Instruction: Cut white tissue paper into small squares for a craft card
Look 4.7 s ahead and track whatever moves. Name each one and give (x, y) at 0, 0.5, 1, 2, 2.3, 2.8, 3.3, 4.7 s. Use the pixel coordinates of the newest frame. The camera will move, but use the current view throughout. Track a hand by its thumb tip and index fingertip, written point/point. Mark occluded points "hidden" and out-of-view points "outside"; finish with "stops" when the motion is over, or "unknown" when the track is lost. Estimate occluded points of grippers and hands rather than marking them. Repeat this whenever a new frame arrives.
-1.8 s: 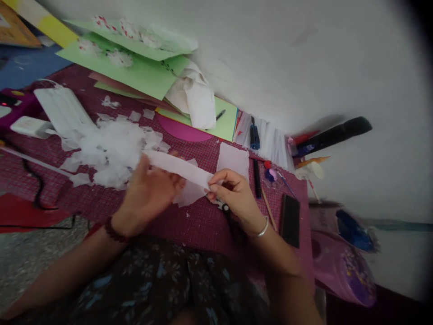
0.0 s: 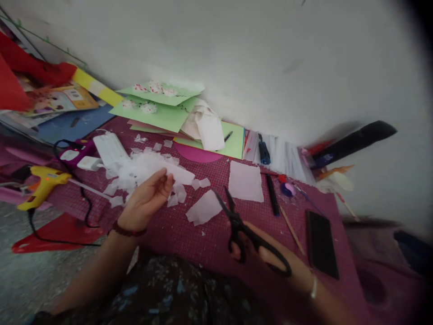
black-handled scissors: (239, 227) (227, 221) (222, 223) (220, 223) (218, 221) (220, 222) (223, 225) (217, 211)
folded white tissue strip: (170, 171) (177, 177) (185, 187) (185, 188) (183, 187) (182, 191) (190, 195) (187, 192)
left hand: (164, 174)/(162, 170) (170, 177)/(167, 173) (187, 191)/(181, 184) (185, 182)/(183, 184) (190, 188)/(189, 184) (193, 193)/(192, 185) (195, 195)/(197, 196) (191, 195)/(188, 194)
right hand: (261, 250)/(233, 231) (247, 240)/(218, 222) (244, 243)/(215, 230) (238, 239)/(211, 237) (236, 235)/(208, 231) (238, 233)/(210, 230) (242, 233)/(214, 234) (231, 219)/(211, 231)

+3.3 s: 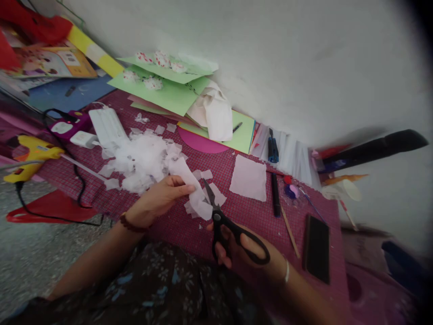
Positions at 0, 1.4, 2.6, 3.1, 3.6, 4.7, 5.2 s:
black-handled scissors: (223, 222) (217, 208) (191, 190) (185, 190) (188, 182) (187, 190) (186, 185)
folded white tissue strip: (191, 188) (188, 184) (141, 163) (145, 173) (149, 166) (149, 175) (150, 172)
left hand: (197, 189)/(198, 190) (192, 188)/(189, 186) (149, 156)/(142, 169) (156, 165)/(149, 179) (148, 168)/(141, 175) (154, 171)/(148, 179) (152, 169)/(146, 181)
right hand: (244, 236)/(212, 231) (235, 220)/(210, 228) (185, 202)/(183, 190) (179, 203)/(179, 195) (186, 188)/(184, 193) (186, 197)/(183, 201) (185, 192)/(183, 195)

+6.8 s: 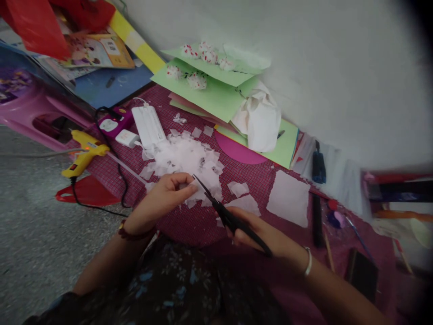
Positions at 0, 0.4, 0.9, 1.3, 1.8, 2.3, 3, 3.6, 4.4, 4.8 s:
black-handled scissors: (225, 214) (225, 210) (229, 218) (231, 212) (230, 211) (232, 205) (225, 213) (225, 210) (229, 216) (227, 210)
folded white tissue strip: (196, 187) (197, 185) (182, 185) (184, 190) (190, 194) (196, 189) (193, 188) (197, 187) (193, 182) (198, 182)
left hand: (201, 186)/(196, 194) (201, 184)/(195, 193) (184, 178)/(183, 190) (194, 189)/(185, 188) (199, 195)/(191, 195) (200, 190)/(192, 193) (198, 185)/(193, 189) (204, 186)/(197, 190) (195, 180)/(193, 185) (201, 186)/(199, 188)
right hand: (233, 236)/(218, 218) (232, 224)/(219, 218) (248, 240)/(224, 235) (244, 229)/(220, 221) (244, 231)/(223, 227) (242, 221)/(223, 218) (236, 233)/(217, 221) (234, 227)/(219, 221) (242, 235)/(226, 229) (239, 227)/(222, 222)

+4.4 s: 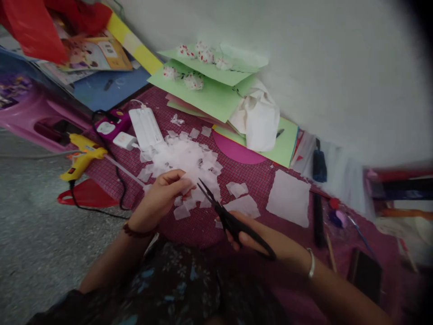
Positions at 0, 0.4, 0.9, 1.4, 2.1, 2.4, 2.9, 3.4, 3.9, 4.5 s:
black-handled scissors: (227, 218) (224, 211) (227, 206) (223, 214) (227, 202) (249, 207) (285, 251) (286, 268) (291, 273) (287, 258)
folded white tissue strip: (190, 184) (195, 184) (190, 184) (193, 183) (188, 173) hidden hidden hidden hidden hidden
rectangular white tissue sheet: (243, 208) (243, 208) (243, 208) (243, 208) (243, 208) (243, 208) (243, 208) (250, 208) (238, 222) (236, 222)
left hand: (193, 181)/(190, 187) (198, 188)/(196, 189) (193, 186)/(187, 189) (197, 182)/(192, 190) (190, 170)/(188, 177) (187, 163)/(189, 154) (227, 210)/(227, 208) (242, 207)/(260, 192) (225, 237)/(232, 231) (182, 212)/(180, 209)
right hand: (239, 238)/(224, 231) (236, 229)/(220, 224) (239, 225)/(222, 218) (229, 232)/(217, 221) (243, 216)/(219, 216) (271, 223)/(238, 221) (282, 271)/(280, 242) (290, 291)/(291, 264) (295, 297)/(297, 270) (295, 280)/(296, 257)

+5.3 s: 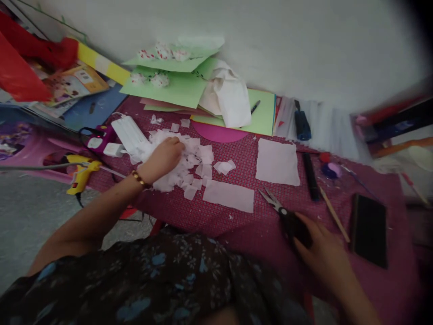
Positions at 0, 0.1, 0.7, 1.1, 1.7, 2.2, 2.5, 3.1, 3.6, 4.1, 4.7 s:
black-handled scissors: (287, 217) (287, 216) (286, 219) (291, 215) (285, 206) (292, 208) stops
left hand: (180, 153)/(184, 155) (180, 154)/(184, 152) (225, 168)/(235, 168) (209, 156)/(214, 161) (225, 205)/(228, 206) (222, 197)/(222, 197) (212, 200)/(213, 199) (212, 191)/(206, 197) (211, 192)/(207, 196) (211, 193)/(210, 190) (211, 193)/(213, 186)
right hand: (294, 232)/(293, 214) (295, 232)/(293, 214) (299, 235)/(294, 215) (298, 229)/(297, 211) (272, 220)/(269, 205) (243, 200)/(240, 201) (247, 200)/(244, 203) (247, 193)/(248, 196) (247, 193)/(246, 189) (246, 194)/(246, 197) (250, 199)/(245, 186)

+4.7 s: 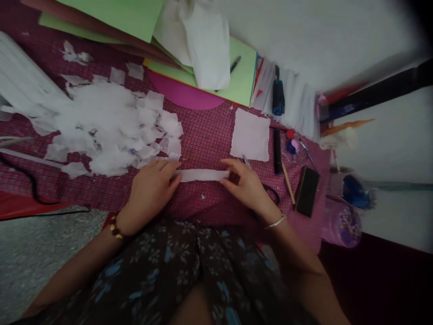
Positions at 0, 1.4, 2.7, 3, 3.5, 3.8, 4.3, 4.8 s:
black-handled scissors: (264, 188) (264, 188) (254, 183) (253, 182) (267, 193) (254, 200) (221, 174) (220, 176)
rectangular white tissue sheet: (201, 175) (204, 173) hidden (119, 111) (113, 119) (133, 117) (126, 120) (140, 132)
right hand: (223, 178)/(218, 164) (230, 169)/(230, 168) (259, 196)/(256, 183) (260, 197)/(259, 182) (274, 214)/(270, 188) (278, 244)/(246, 192) (256, 197)/(219, 178) (259, 197)/(220, 183)

